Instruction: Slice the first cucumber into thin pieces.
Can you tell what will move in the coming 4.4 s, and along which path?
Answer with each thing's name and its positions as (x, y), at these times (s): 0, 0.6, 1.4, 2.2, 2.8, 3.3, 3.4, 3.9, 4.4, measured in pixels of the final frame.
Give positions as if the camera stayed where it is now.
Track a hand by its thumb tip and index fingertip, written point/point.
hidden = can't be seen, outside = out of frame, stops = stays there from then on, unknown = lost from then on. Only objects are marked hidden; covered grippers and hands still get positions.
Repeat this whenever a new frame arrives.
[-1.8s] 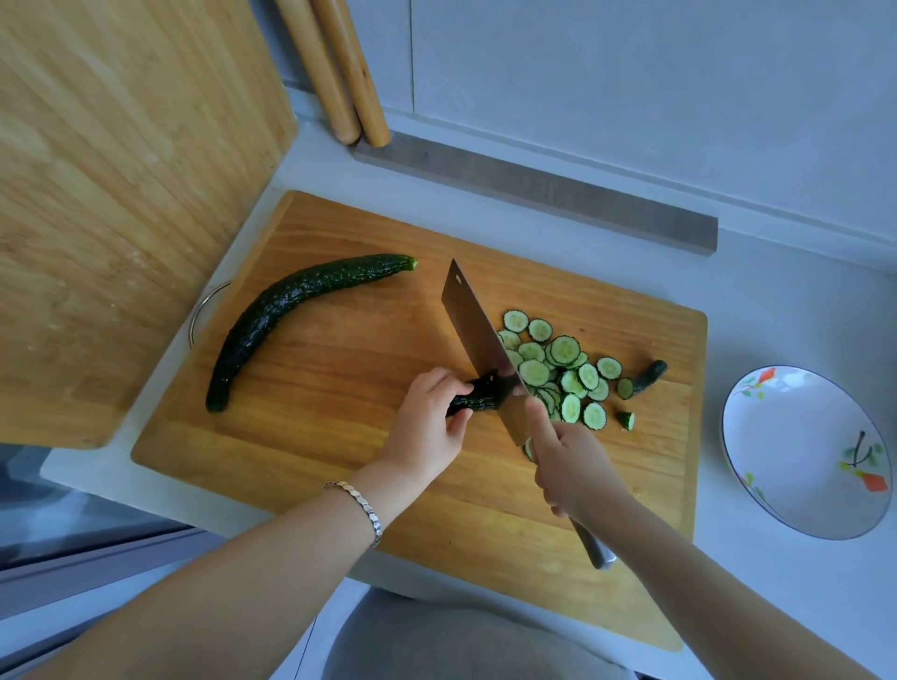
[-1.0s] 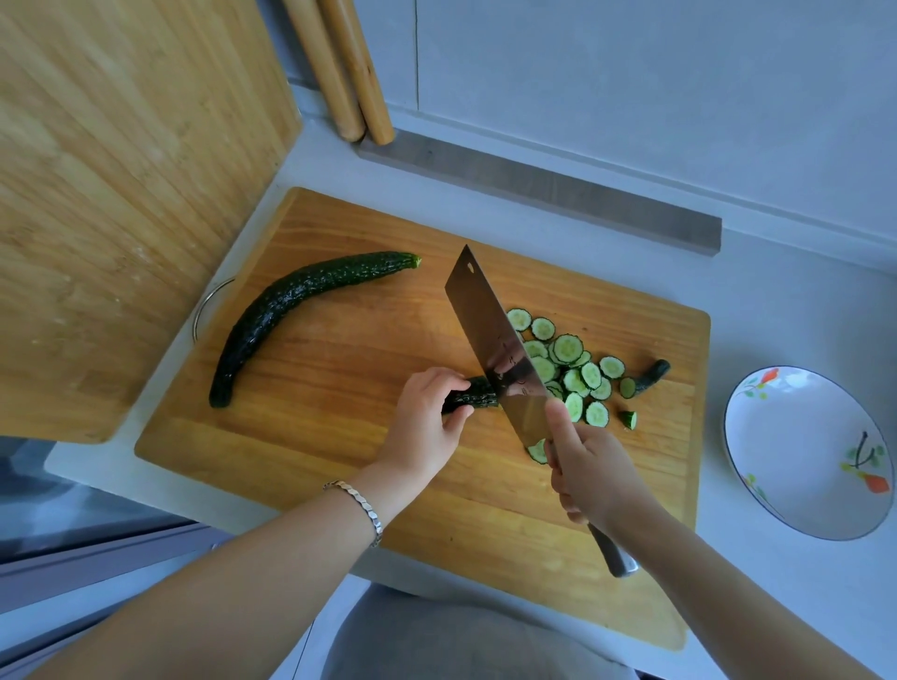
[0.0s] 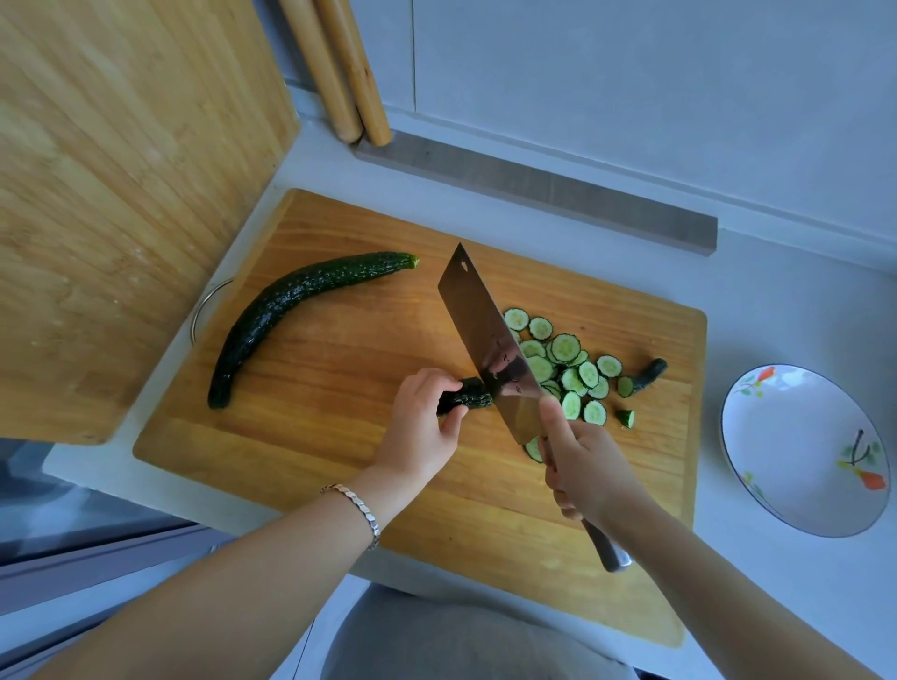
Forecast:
steel cleaver: (505, 365) (507, 366) (491, 365) (500, 368) (503, 367) (492, 365) (485, 363) (509, 365) (560, 405)
left hand: (460, 409)/(456, 390) (454, 407)/(459, 387) (461, 406)/(459, 390) (456, 404)/(453, 381) (455, 403)/(452, 380) (455, 405)/(450, 384) (454, 406)/(450, 386) (459, 402)/(453, 381) (535, 407)/(556, 369)
right hand: (536, 396)/(552, 457) (532, 393)/(537, 454) (517, 397)/(535, 455) (531, 397)/(551, 459) (526, 391)/(528, 451) (518, 393)/(532, 454) (510, 393)/(521, 451) (537, 386)/(534, 448) (557, 429)/(615, 437)

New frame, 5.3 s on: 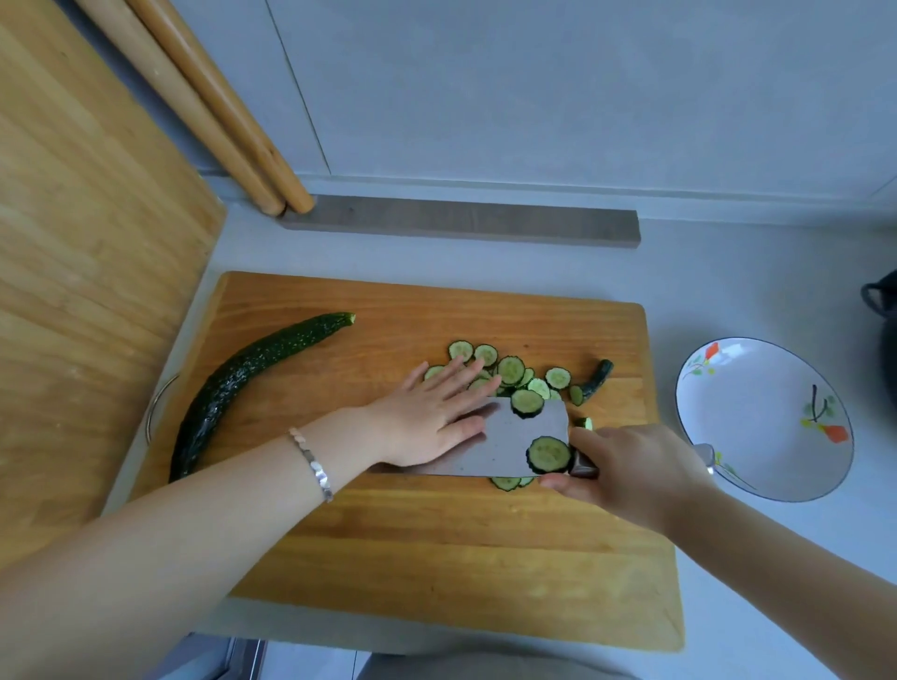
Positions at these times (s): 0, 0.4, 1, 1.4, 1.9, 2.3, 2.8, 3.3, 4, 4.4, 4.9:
steel cleaver: (505, 440) (508, 438) (493, 451) (509, 400) (434, 422) (440, 419) (442, 396) (435, 408) (424, 408) (444, 399) (435, 402)
short cucumber piece: hidden hidden hidden (413, 445) (385, 455) (380, 447) (411, 437) (413, 438) (411, 437) (413, 433) (418, 432)
left hand: (484, 420)/(500, 377) (495, 362)/(487, 314) (497, 382)/(498, 345) (404, 373)/(409, 350) (395, 466)/(382, 442) (385, 456)/(376, 427) (407, 447)/(408, 427) (410, 451)/(410, 431) (412, 452)/(410, 432) (417, 447)/(413, 427) (420, 450)/(417, 431)
right hand: (538, 455)/(598, 469) (554, 453)/(614, 467) (533, 464)/(591, 478) (550, 446)/(596, 490) (469, 444)/(489, 508) (469, 430)/(486, 494) (473, 413)/(494, 481) (464, 427)/(491, 487) (450, 432)/(478, 486) (473, 422)/(491, 481) (465, 424)/(492, 482)

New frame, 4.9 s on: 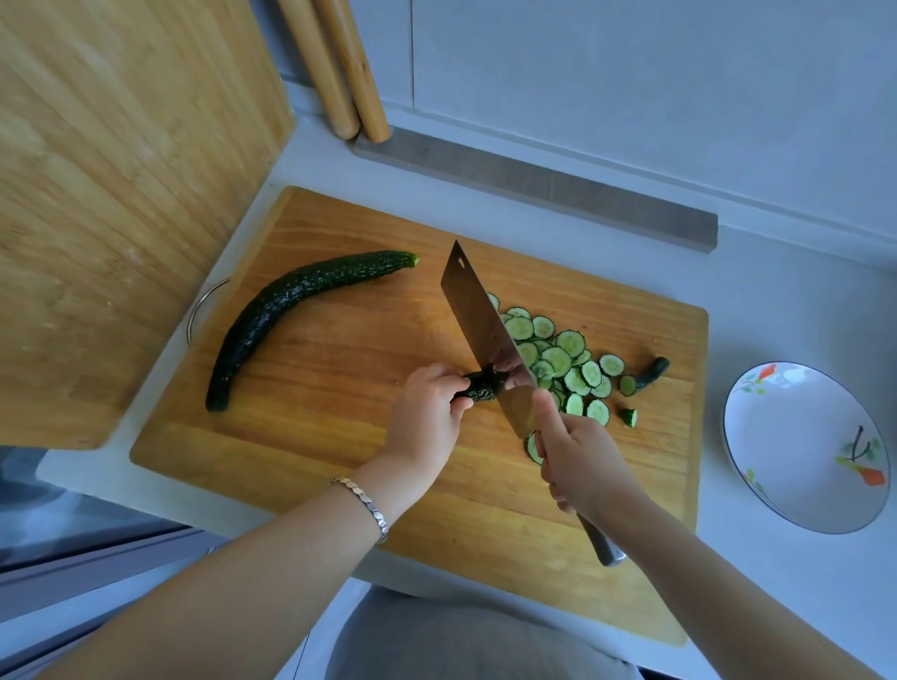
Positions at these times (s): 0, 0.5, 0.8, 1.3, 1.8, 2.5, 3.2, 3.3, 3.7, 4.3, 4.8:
steel cleaver: (502, 360) (503, 359) (507, 362) (494, 367) (522, 353) (510, 361) (489, 366) (491, 362) (509, 362) stops
right hand: (530, 388)/(545, 450) (527, 386)/(534, 446) (537, 389)/(551, 453) (524, 386)/(544, 447) (553, 380)/(566, 444) (532, 386)/(538, 447) (510, 392)/(530, 447) (513, 391)/(528, 447) (539, 391)/(556, 452) (523, 391)/(532, 451) (529, 393)/(546, 453)

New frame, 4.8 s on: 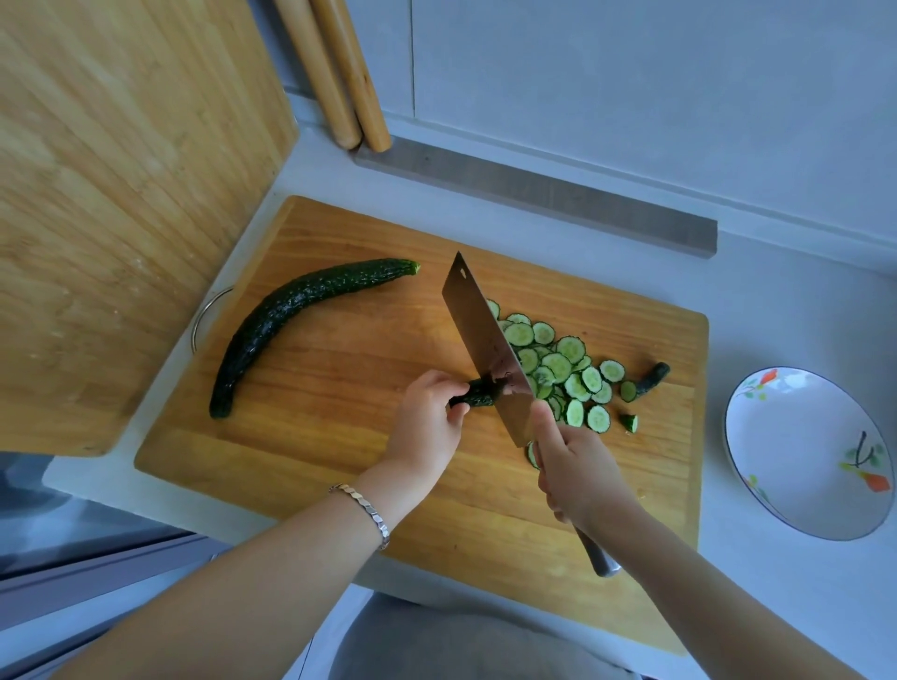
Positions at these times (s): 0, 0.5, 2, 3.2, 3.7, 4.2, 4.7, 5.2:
steel cleaver: (502, 370) (513, 367) (502, 371) (506, 375) (486, 370) (506, 372) (482, 370) (497, 370)
right hand: (528, 399)/(545, 458) (534, 388)/(540, 450) (531, 403)/(548, 463) (532, 405)/(551, 465) (506, 397)/(525, 453) (535, 400)/(549, 464) (503, 395)/(520, 451) (528, 399)/(543, 460)

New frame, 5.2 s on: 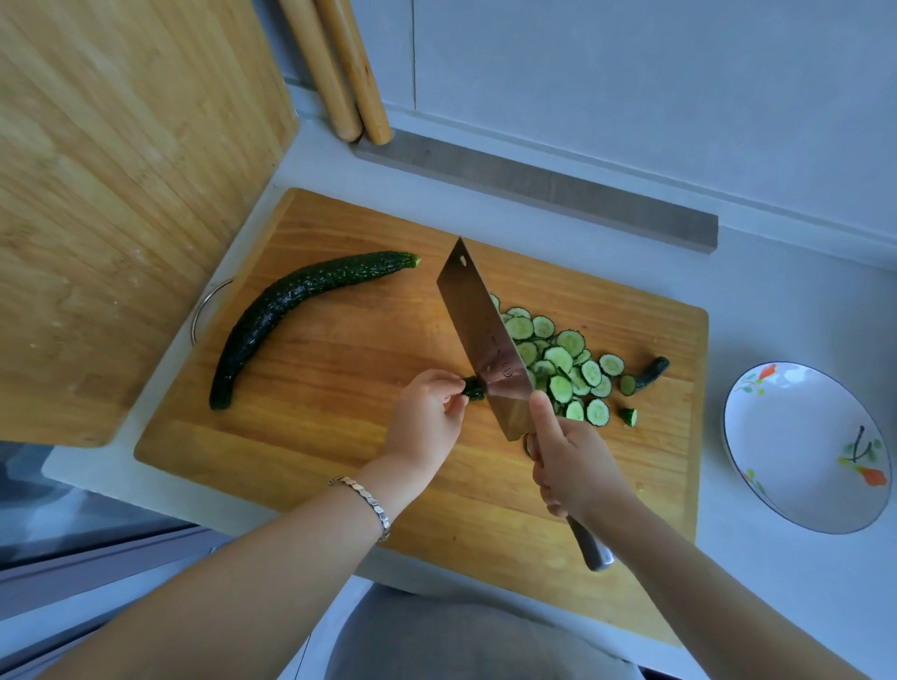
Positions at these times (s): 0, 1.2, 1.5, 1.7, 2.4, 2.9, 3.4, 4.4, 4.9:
steel cleaver: (498, 362) (492, 364) (485, 356) (505, 360) (501, 368) (491, 368) (566, 338) (593, 407) (644, 421)
left hand: (462, 397)/(464, 382) (468, 395)/(470, 389) (466, 392)/(470, 384) (467, 393)/(472, 382) (471, 395)/(476, 388) (471, 397)/(475, 392) (465, 327)/(463, 302) (636, 410)/(652, 365) (578, 376)/(573, 329)
right hand: (528, 391)/(543, 451) (518, 392)/(533, 450) (508, 380)/(517, 440) (529, 386)/(537, 449) (525, 399)/(539, 458) (510, 395)/(517, 455) (598, 382)/(624, 441) (633, 426)/(669, 448) (699, 439)/(733, 450)

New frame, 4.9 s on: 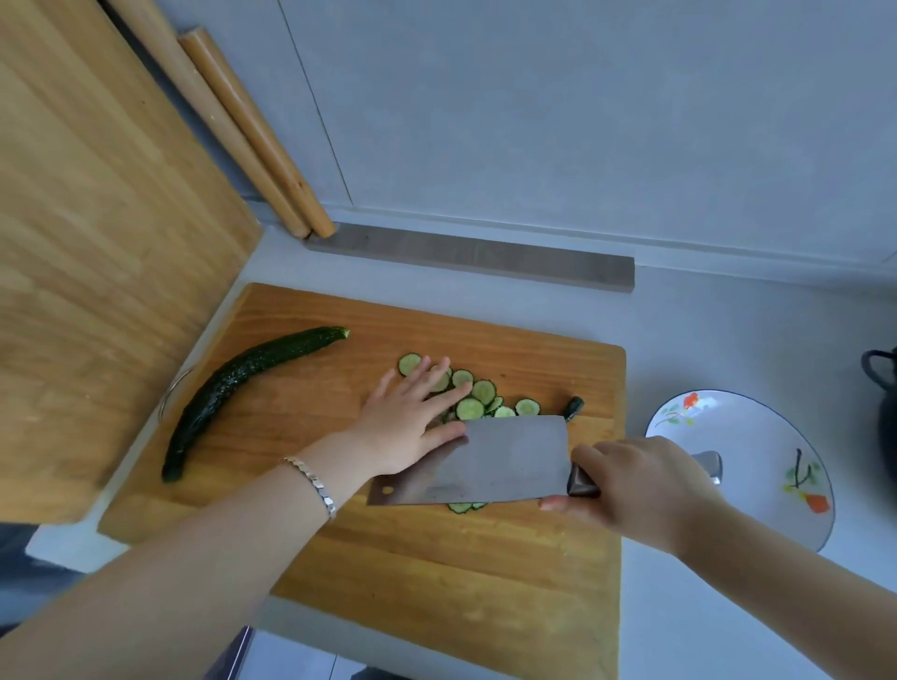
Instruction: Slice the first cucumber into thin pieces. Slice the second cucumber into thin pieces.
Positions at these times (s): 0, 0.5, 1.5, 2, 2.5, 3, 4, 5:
steel cleaver: (505, 460) (470, 414) (433, 404) (396, 398) (367, 407) (377, 400) (331, 424) (363, 381)
long curved cucumber: (231, 373) (231, 373) (297, 421) (298, 438) (291, 443) (264, 478) (277, 443) (261, 447)
left hand: (465, 423)/(471, 379) (315, 310)/(331, 287) (295, 450)/(312, 413) (347, 423)/(357, 390) (343, 423)/(355, 390) (303, 400)/(297, 372) (327, 450)/(321, 424) (330, 452)/(327, 423)
right hand: (540, 472)/(600, 482) (496, 446)/(541, 492) (456, 420)/(451, 478) (411, 426)/(405, 487) (378, 434)/(382, 490) (390, 423)/(383, 477) (342, 446)/(354, 502) (387, 418)/(384, 472)

